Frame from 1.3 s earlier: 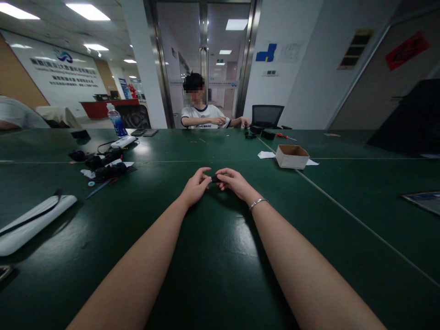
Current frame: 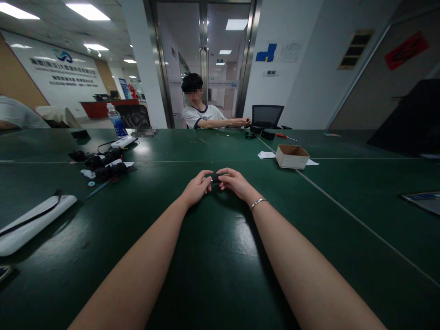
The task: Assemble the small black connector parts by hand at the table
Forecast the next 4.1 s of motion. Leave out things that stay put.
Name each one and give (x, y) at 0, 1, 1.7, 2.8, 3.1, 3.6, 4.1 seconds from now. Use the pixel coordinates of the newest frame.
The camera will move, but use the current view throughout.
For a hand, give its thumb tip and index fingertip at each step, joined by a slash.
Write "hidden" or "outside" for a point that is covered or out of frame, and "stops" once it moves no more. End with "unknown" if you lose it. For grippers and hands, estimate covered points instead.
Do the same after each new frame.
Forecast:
right hand: (218, 178)/(217, 174) (218, 178)/(217, 174) (218, 178)/(217, 174) (218, 178)/(217, 174) (218, 178)/(218, 174) (218, 178)/(217, 174) (213, 186)/(213, 181)

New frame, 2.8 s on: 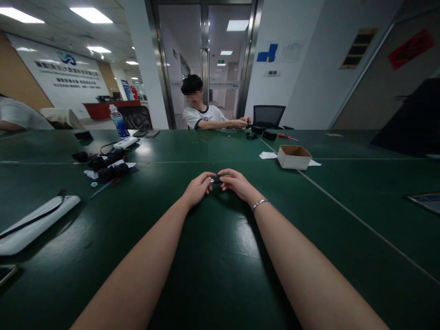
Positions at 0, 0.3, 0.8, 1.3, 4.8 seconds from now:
right hand: (220, 179)/(219, 174) (220, 179)/(219, 174) (220, 179)/(219, 175) (214, 187)/(214, 182) unknown

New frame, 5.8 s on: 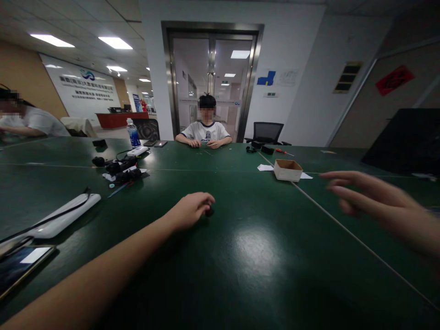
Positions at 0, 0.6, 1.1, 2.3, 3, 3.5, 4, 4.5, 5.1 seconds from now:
small black connector with metal end: (209, 212) (216, 182) (219, 183) stops
left hand: (207, 206)/(215, 203) (214, 180)/(215, 177) (215, 178)/(217, 181) stops

